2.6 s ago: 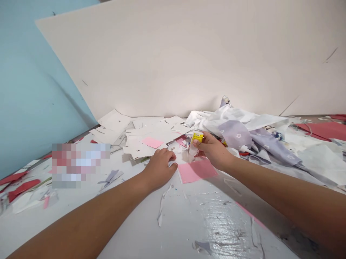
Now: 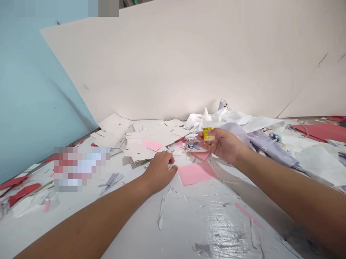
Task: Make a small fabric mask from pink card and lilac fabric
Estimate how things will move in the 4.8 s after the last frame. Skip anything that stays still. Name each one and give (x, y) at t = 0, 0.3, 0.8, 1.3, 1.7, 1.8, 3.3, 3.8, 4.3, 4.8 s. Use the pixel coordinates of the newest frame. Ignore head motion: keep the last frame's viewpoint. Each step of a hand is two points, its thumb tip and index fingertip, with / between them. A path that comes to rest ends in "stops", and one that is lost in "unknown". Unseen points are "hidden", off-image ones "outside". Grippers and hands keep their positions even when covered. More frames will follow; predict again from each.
small glue bottle with yellow label: (208, 128) (201, 138) (203, 143) (197, 147) (196, 147) (196, 147) (197, 146) (196, 147) (219, 122) (239, 110)
right hand: (207, 132)/(209, 129) (205, 134)/(205, 135) (202, 137)/(200, 138) (196, 140)/(194, 141) (194, 142)/(193, 142) (194, 142)/(193, 142) (194, 144)/(193, 143) (192, 147)/(192, 144) (225, 107)/(223, 118) (250, 95)/(245, 105)

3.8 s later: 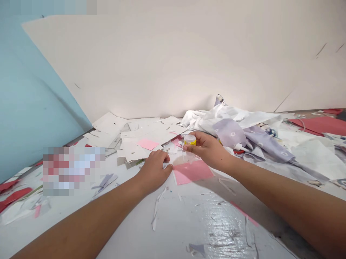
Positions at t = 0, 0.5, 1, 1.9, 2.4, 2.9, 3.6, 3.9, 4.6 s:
small glue bottle with yellow label: (190, 145) (213, 118) (234, 106) (205, 148) (205, 148) (205, 148) (205, 147) (205, 147) (205, 145)
right hand: (185, 145)/(186, 143) (219, 102)/(217, 115) (244, 89)/(240, 100) (199, 145)/(202, 144) (198, 145)/(202, 145) (198, 144)/(202, 144) (198, 145)/(202, 144) (198, 144)/(203, 144) (198, 142)/(203, 141)

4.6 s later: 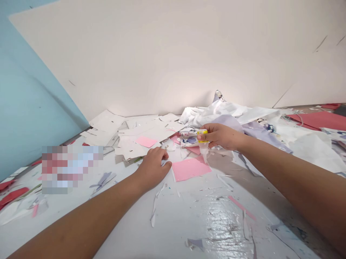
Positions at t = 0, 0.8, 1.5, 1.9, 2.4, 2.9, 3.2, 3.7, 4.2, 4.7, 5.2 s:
small glue bottle with yellow label: (203, 141) (203, 138) (202, 137) (206, 129) (217, 103) (198, 148) (196, 149) (196, 149) (197, 149) stops
right hand: (197, 139)/(201, 138) (196, 135)/(201, 134) (196, 143)/(207, 135) (197, 136)/(209, 128) (221, 106)/(221, 106) (195, 143)/(194, 141) (192, 144)/(190, 143) (192, 145)/(192, 143) (193, 146)/(193, 144) stops

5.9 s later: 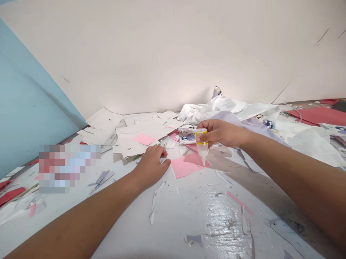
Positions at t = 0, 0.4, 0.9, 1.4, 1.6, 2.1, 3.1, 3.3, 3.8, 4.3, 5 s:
small glue bottle with yellow label: (202, 142) (202, 143) (200, 145) (237, 91) (229, 89) (176, 141) (170, 142) stops
small lilac fabric piece with white flowers: (227, 117) (227, 117) (227, 117) (227, 117) (227, 117) (227, 117) (227, 117) (227, 119) (228, 122) (228, 124) (229, 125)
left hand: (168, 159)/(167, 158) (167, 159)/(166, 159) (168, 159)/(166, 159) (168, 159)/(166, 158) (167, 159)/(167, 158) (167, 159)/(166, 160) (167, 159)/(169, 157) (167, 159)/(171, 154) (167, 158)/(171, 153) stops
right hand: (197, 140)/(200, 136) (197, 143)/(198, 139) (195, 150)/(200, 142) (240, 78)/(239, 91) (234, 92)/(233, 93) (176, 150)/(176, 146) (177, 141)/(175, 129) (187, 124)/(187, 114) (215, 137)/(215, 138) (238, 128)/(237, 131) (239, 140)/(244, 143)

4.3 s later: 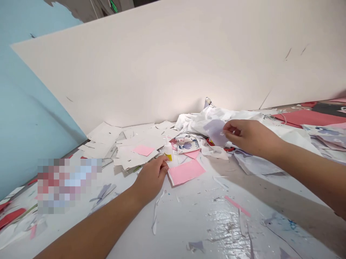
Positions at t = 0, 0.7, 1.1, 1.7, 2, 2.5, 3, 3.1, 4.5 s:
small lilac fabric piece with white flowers: (217, 132) (219, 133) (218, 134) (219, 138) (197, 179) (185, 169) stops
left hand: (166, 166)/(169, 162) (165, 164)/(168, 161) (165, 165)/(167, 161) (164, 163)/(164, 159) (167, 165)/(171, 159) (173, 166)/(170, 162) (176, 169)/(171, 163) (176, 170)/(172, 164) (173, 175)/(172, 164)
right hand: (227, 135)/(227, 138) (230, 145)/(234, 148) (226, 131)/(227, 132) (228, 133)/(231, 134) (211, 167)/(213, 162) (195, 161)/(191, 157) (195, 157)/(195, 152) (195, 157)/(195, 153) (195, 160)/(191, 156)

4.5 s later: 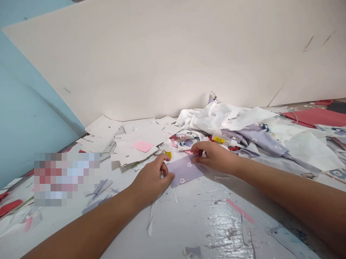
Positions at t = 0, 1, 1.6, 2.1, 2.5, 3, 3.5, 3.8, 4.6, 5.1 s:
left hand: (172, 174)/(171, 163) (177, 179)/(182, 166) (177, 179)/(183, 168) (175, 175)/(178, 170) (174, 174)/(176, 169) (175, 176)/(177, 170) (176, 179)/(175, 168) (175, 172)/(177, 164) (181, 179)/(182, 164) (179, 181)/(177, 166)
right hand: (196, 159)/(192, 155) (197, 173)/(194, 169) (191, 179)/(186, 171) (192, 171)/(190, 170) (198, 154)/(192, 156) (201, 159)/(196, 160) unknown

